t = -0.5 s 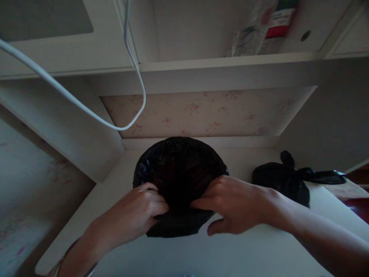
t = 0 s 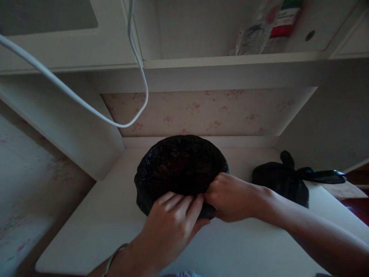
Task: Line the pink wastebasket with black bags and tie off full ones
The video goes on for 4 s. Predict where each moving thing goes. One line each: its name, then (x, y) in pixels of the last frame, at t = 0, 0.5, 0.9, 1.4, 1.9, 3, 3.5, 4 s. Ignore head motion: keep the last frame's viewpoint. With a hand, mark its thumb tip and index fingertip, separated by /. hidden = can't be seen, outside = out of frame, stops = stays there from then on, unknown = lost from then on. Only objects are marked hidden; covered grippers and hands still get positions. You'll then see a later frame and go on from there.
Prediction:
pink wastebasket: (182, 186) (194, 192) (196, 191) (194, 185) (193, 183) (190, 183) (180, 185) (183, 188)
black bin liner bag: (182, 178) (194, 189) (196, 186) (194, 179) (194, 177) (190, 179) (181, 180) (183, 185)
left hand: (206, 225)/(203, 202) (167, 205)/(174, 197) (213, 229)/(197, 215) (183, 214)/(180, 192) (207, 215)/(186, 213) (184, 215)/(167, 212) (196, 227)/(191, 213) (181, 226)/(165, 224)
right hand: (209, 211)/(211, 206) (217, 242)/(200, 213) (208, 222)/(212, 215) (207, 225)/(202, 204) (203, 208)/(207, 208) (202, 224)/(203, 209) (200, 217)/(206, 214) (214, 216)/(215, 213)

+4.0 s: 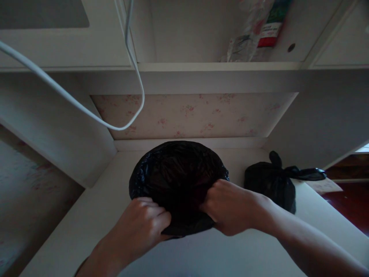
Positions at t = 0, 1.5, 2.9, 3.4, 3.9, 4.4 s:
pink wastebasket: (179, 192) hidden hidden (192, 202) (194, 206) (194, 209)
black bin liner bag: (179, 188) hidden hidden (192, 200) (194, 206) (192, 186)

